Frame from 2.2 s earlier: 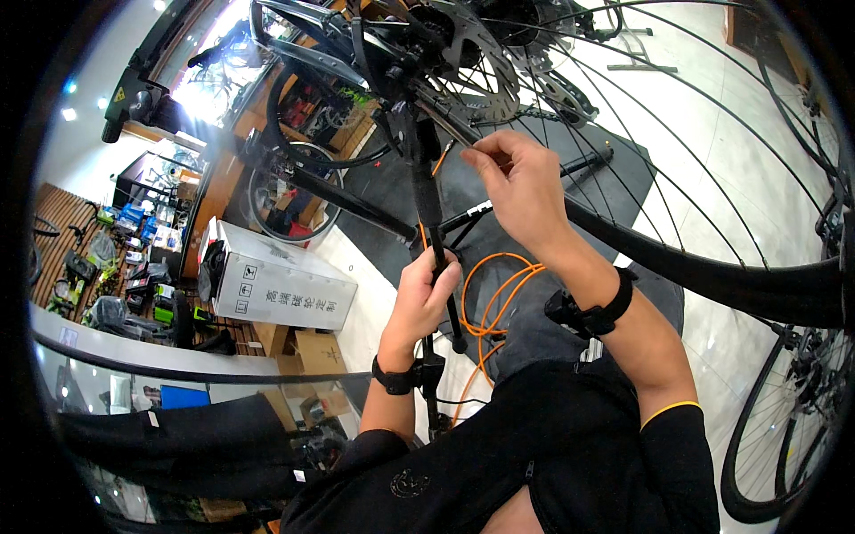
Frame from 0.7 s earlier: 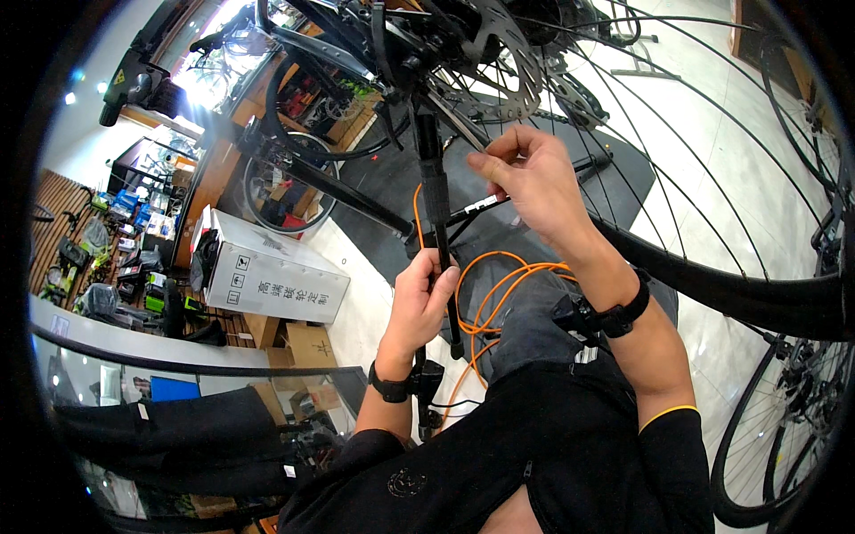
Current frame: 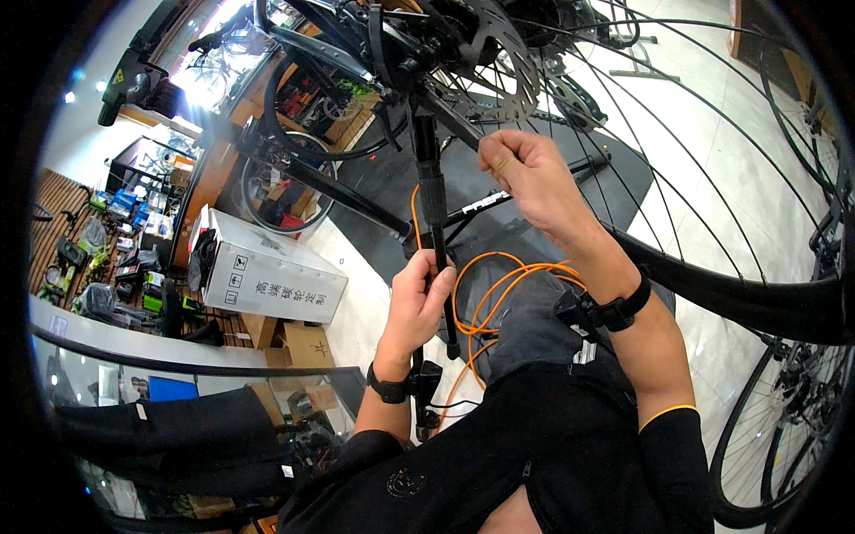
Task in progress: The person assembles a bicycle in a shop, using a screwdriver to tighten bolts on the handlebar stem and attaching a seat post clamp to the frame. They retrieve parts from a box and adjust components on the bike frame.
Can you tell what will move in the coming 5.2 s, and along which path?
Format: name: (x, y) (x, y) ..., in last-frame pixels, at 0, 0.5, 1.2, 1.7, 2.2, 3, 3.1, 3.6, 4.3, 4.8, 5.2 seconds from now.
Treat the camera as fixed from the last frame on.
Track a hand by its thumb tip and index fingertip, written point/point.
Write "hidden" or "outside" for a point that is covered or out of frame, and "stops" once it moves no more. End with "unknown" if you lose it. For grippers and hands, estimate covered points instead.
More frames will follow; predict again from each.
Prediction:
long silver hex key: (474, 136) (474, 145) (488, 143) (484, 146) (488, 147) (487, 138) (482, 144) (479, 135) (476, 140) (480, 144) (485, 147)
right hand: (482, 150)/(480, 171) (489, 168)/(474, 163) (498, 162)/(503, 152) (507, 152)/(498, 178) (492, 164)/(494, 170) (490, 152)/(495, 174) (487, 154)/(492, 170) (488, 143)/(497, 174) (488, 151)/(471, 172) (491, 150)/(480, 171) (495, 162)/(498, 165)

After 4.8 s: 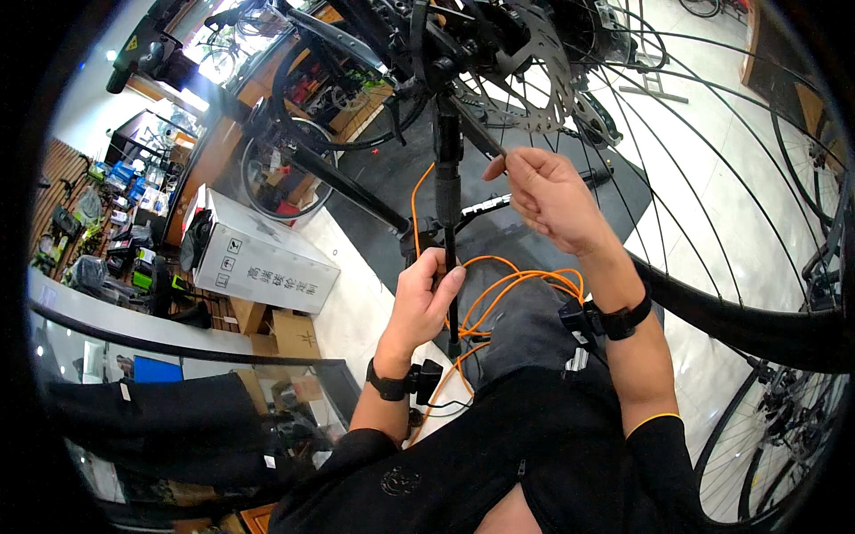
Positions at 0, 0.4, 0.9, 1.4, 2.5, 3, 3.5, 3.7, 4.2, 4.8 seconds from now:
black bicycle kickstand: (448, 216) (456, 215) (469, 212) (476, 206) (480, 211) (477, 208) stops
long silver hex key: (497, 148) (501, 152) (508, 149) (508, 145) (516, 148) (508, 143) (516, 139) (516, 136) (511, 143) (511, 145)
left hand: (462, 269)/(449, 273) (466, 270)/(454, 273) (479, 274)/(467, 273) (480, 275)/(469, 267) (484, 278)/(471, 272) (482, 275)/(468, 271) (481, 270)/(468, 266) (480, 271)/(467, 267) stops
right hand: (507, 155)/(493, 174) (510, 167)/(512, 171) (513, 162)/(520, 165) (519, 153)/(512, 175) (520, 169)/(498, 151) (530, 158)/(499, 167) (519, 154)/(502, 160) (521, 153)/(502, 164) (524, 160)/(517, 163) (506, 158)/(514, 163)

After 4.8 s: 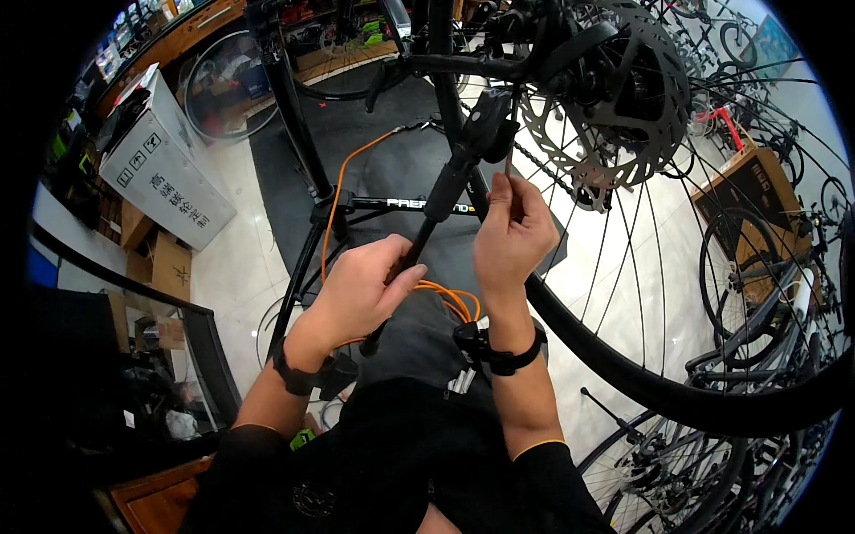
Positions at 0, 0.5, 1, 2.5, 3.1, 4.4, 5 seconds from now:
black bicycle kickstand: (440, 208) (437, 205) (428, 201) (411, 199) (401, 205) hidden (387, 224)
long silver hex key: (508, 167) (505, 165) (501, 160) (492, 162) (488, 172) (480, 175) (491, 186)
left hand: (418, 271)/(403, 264) (416, 270)/(400, 262) (409, 266)/(393, 259) (404, 266)/(390, 263) (394, 267)/(385, 263) unknown
right hand: (498, 177)/(499, 184) (497, 176)/(491, 186) (508, 173)/(486, 191) (499, 184)/(471, 177) (487, 189)/(469, 180) (475, 206)/(464, 194) (480, 208)/(473, 206)

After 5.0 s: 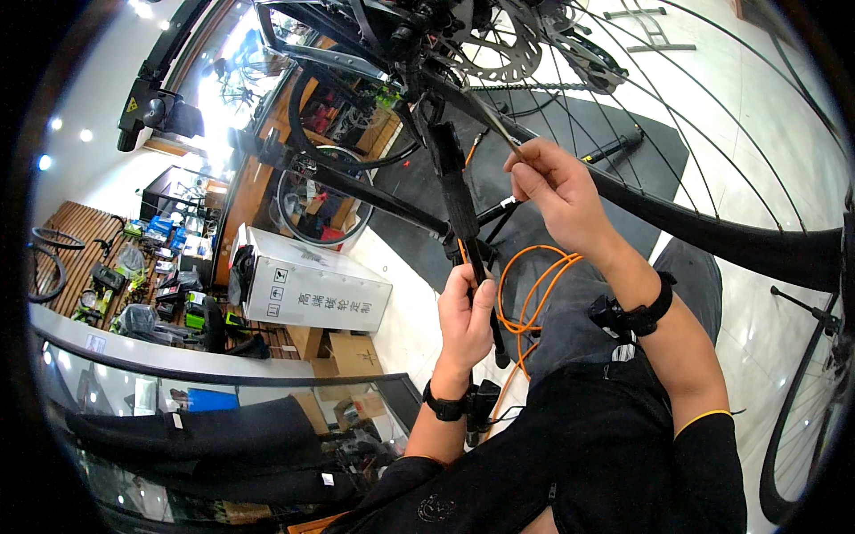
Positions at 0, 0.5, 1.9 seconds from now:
black bicycle kickstand: (465, 231) (486, 265) (397, 310)
long silver hex key: (510, 143) (539, 166) (514, 232)
left hand: (491, 280)/(488, 281) (507, 312)/(500, 311) (476, 292)/(457, 266)
right hand: (515, 168)/(512, 170) (475, 195)/(471, 170) (485, 286)/(480, 280)

